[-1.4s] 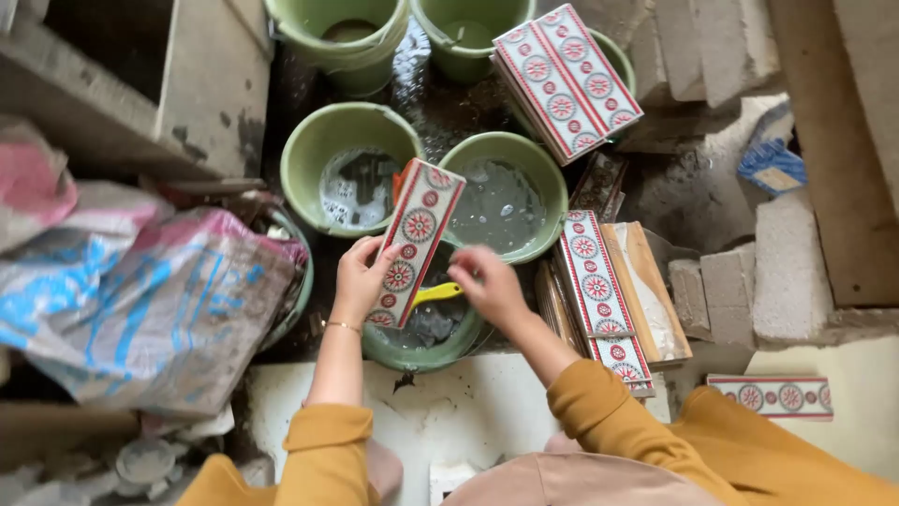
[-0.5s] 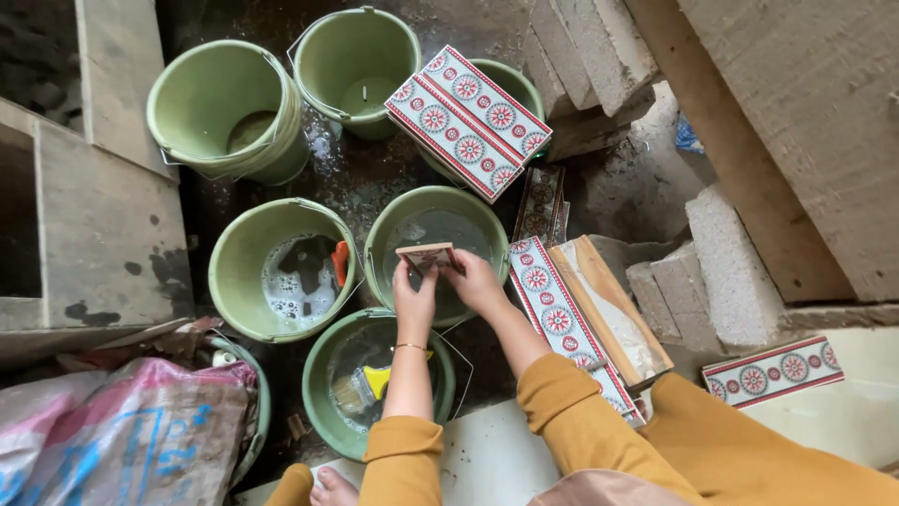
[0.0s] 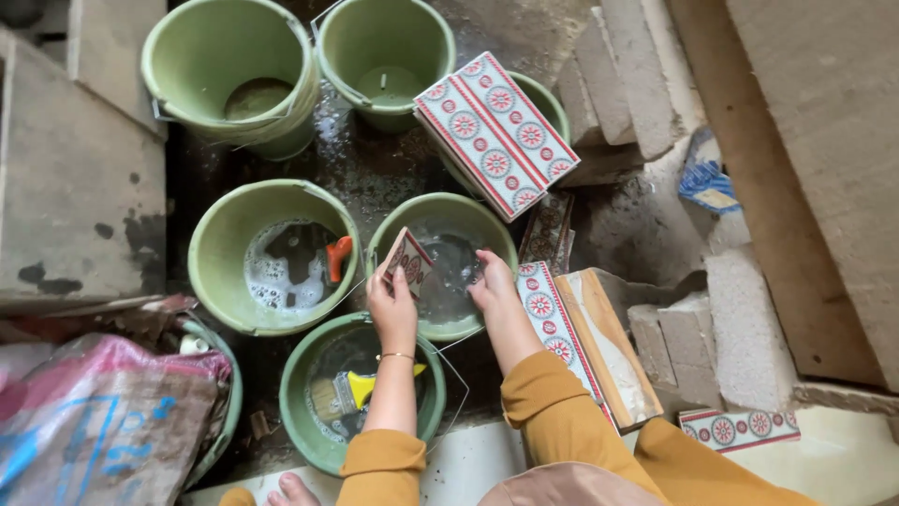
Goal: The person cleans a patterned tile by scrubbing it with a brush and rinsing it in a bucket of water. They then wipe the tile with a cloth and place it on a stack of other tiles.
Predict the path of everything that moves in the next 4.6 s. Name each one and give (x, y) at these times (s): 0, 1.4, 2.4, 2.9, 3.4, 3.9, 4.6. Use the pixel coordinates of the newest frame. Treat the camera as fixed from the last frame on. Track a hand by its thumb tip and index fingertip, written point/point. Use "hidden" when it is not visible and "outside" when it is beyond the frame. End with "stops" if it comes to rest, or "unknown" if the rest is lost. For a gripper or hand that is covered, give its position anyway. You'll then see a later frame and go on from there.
red and white patterned tile: (407, 261) (397, 255) (388, 257) (393, 257) (400, 256) (400, 255) (405, 265)
left hand: (400, 270)/(389, 265) (398, 273)/(395, 263) (397, 245)/(382, 234) (390, 255)/(392, 240) (397, 256)/(397, 238) (396, 259)/(400, 237) (401, 263)/(405, 245)
right hand: (476, 252)/(475, 246) (429, 232)/(407, 243) (401, 280)/(398, 259) (454, 248)/(439, 252) (453, 229)/(451, 210) (427, 234)/(405, 245) (464, 258)/(448, 259)

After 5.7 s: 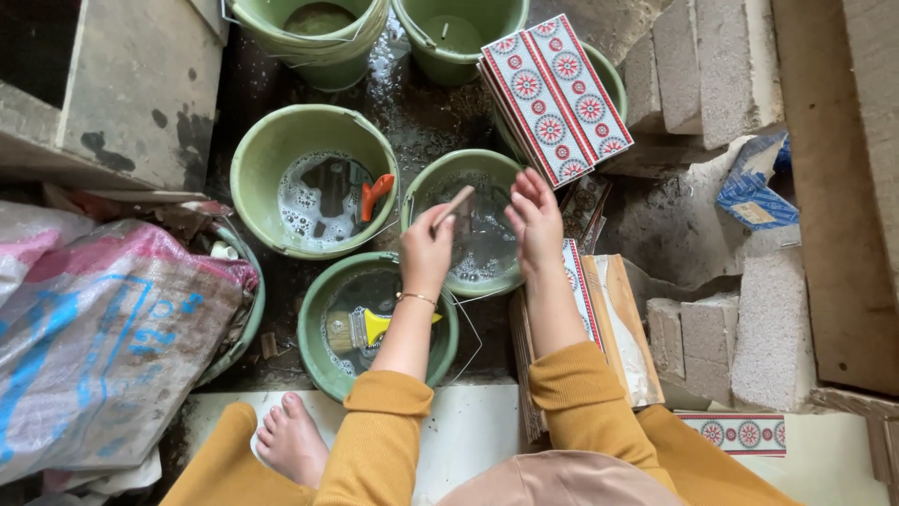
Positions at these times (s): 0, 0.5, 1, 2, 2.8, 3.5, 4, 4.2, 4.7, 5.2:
red and white patterned tile: (454, 209) (438, 208) (488, 212) (511, 204) (485, 199) (602, 83) (582, 84) (578, 89) (584, 84) (586, 88)
left hand: (453, 221)/(451, 208) (431, 218)/(431, 205) (473, 210)/(483, 191) (477, 226)/(484, 202) (414, 206)/(404, 179) (563, 224)/(560, 181) (566, 205)/(572, 162) (566, 206)/(571, 163) (568, 201)/(569, 155) (564, 175)/(534, 140)
right hand: (514, 197)/(528, 171) (486, 191)/(464, 189) (527, 218)/(534, 183) (558, 229)/(551, 232) (567, 225)/(561, 223) (648, 131)/(658, 129) (620, 135)/(633, 133) (610, 152)/(644, 136) (584, 146)/(597, 109) (569, 153)/(590, 117)

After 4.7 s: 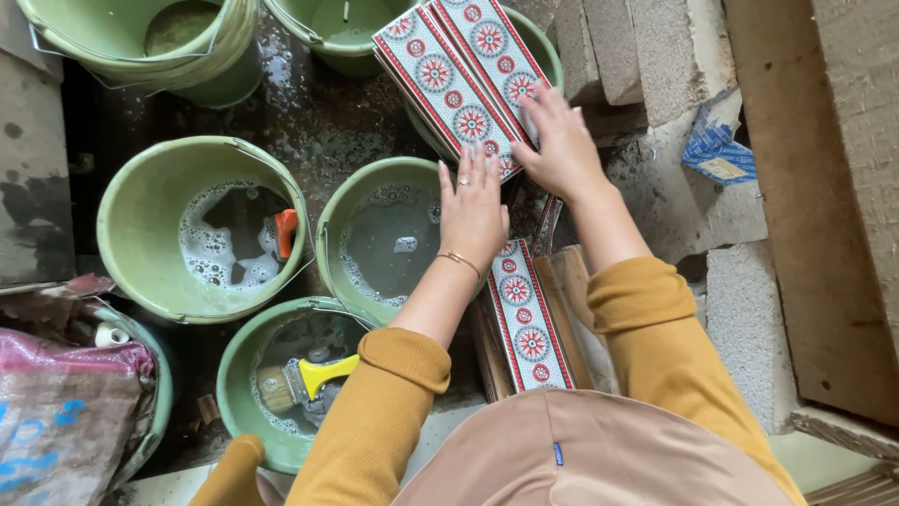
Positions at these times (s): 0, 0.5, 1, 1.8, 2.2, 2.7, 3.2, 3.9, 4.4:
red and white patterned tile: (524, 318) (524, 318) (524, 318) (524, 318) (524, 318) (522, 319) (522, 317) (491, 319) (145, 270)
left hand: (504, 208)/(496, 155) (495, 178)/(453, 142) (487, 181)/(455, 138) (574, 421)/(541, 349) (544, 415)/(507, 358) (520, 386)/(512, 347) (524, 399)/(516, 350) (458, 406)/(445, 360) (143, 304)/(118, 239)
right hand: (510, 144)/(520, 95) (495, 153)/(514, 105) (494, 155)/(510, 109) (510, 268)/(510, 248) (494, 278)/(497, 243) (493, 282)/(495, 231) (495, 258)/(504, 228) (490, 273)/(505, 264) (83, 319)/(79, 299)

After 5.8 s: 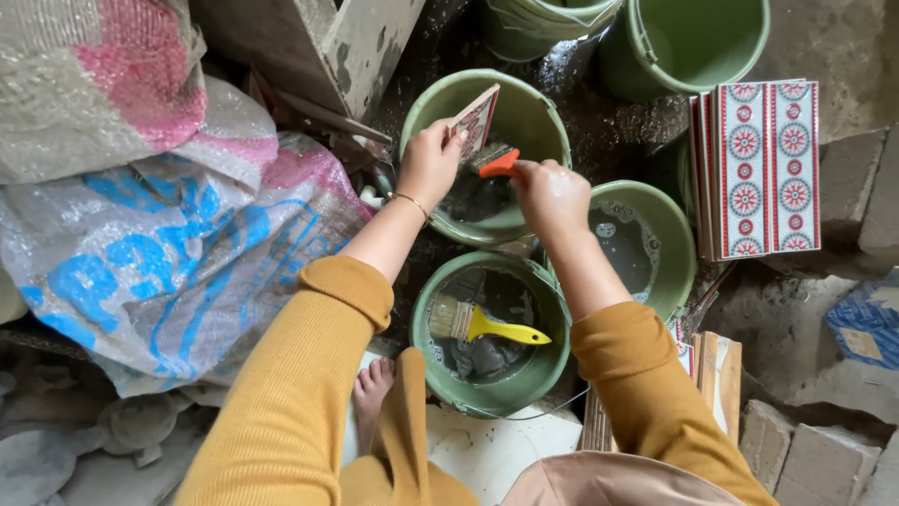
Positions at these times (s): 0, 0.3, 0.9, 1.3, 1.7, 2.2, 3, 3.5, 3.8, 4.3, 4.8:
red and white patterned tile: (476, 124) (474, 116) (488, 145) (488, 142) (484, 149) stops
orange-handled brush: (501, 164) (486, 187) (541, 213) (508, 196) (531, 206) (572, 123) (452, 142) (450, 143) (467, 154) (537, 137) (573, 135)
left hand: (461, 135)/(462, 125) (453, 117)/(455, 110) (431, 161)/(435, 159) (440, 165)/(441, 164) (448, 180)/(462, 187) (469, 234)/(462, 188) (457, 240)/(453, 193) (449, 243)/(453, 201) (457, 244)/(455, 206) (467, 230)/(449, 177) (466, 230)/(449, 176)
right hand: (513, 183)/(517, 171) (499, 196)/(502, 194) (583, 241)/(574, 222) (507, 217)/(507, 199) (556, 213)/(559, 199) (595, 101)/(596, 108) (469, 130)/(471, 136) (475, 123)/(472, 128) (500, 127)/(499, 129) (564, 114)/(565, 115) (599, 113)/(597, 117)

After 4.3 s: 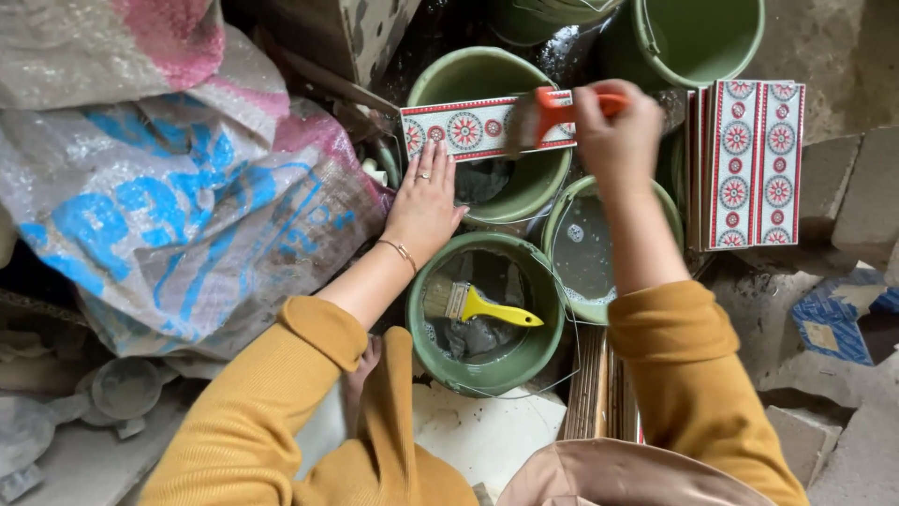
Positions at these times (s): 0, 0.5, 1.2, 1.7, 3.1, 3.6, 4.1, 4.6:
orange-handled brush: (548, 115) (583, 116) (511, 124) (557, 118) (440, 134) (463, 130) (571, 117) (591, 114)
left hand: (468, 208)/(453, 153) (467, 209)/(453, 152) (466, 208)/(452, 153) (465, 208)/(452, 152) (457, 231)/(457, 192) (443, 204)/(445, 162) stops
right hand: (578, 92)/(579, 94) (612, 94)/(609, 98) (537, 109)/(534, 111) (580, 99)/(579, 101) (462, 121)/(461, 114) (481, 116)/(480, 118) (593, 102)/(588, 102) (619, 96)/(615, 99)

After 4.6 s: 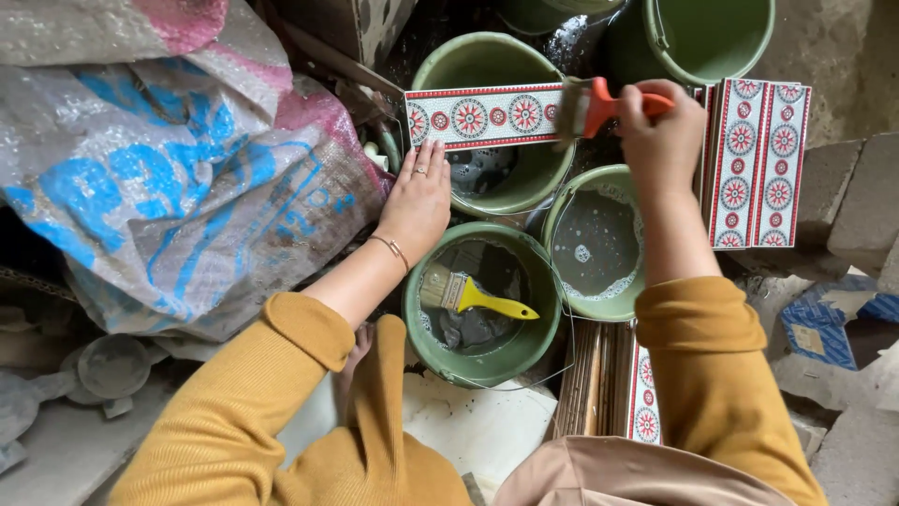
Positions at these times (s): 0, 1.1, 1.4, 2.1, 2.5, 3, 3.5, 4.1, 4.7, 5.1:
orange-handled brush: (600, 108) (437, 120) (533, 108) (450, 110) (554, 106) (587, 108) (556, 104) (526, 103) (574, 125) (598, 126)
left hand: (442, 191)/(448, 157) (452, 216)/(452, 174) (448, 210)/(454, 176) (451, 198)/(459, 163) (449, 203)/(458, 167) (448, 209)/(456, 167) (446, 197)/(459, 163) (443, 198)/(457, 166) (457, 184)/(471, 162) (451, 136)/(465, 107)
right hand: (630, 91)/(625, 94) (464, 103)/(464, 103) (564, 91)/(557, 92) (495, 91)/(488, 100) (591, 102)/(587, 103) (618, 99)/(614, 98) (587, 96)/(584, 97) (556, 95)/(554, 96) (603, 128)/(605, 123) (626, 137)/(624, 135)

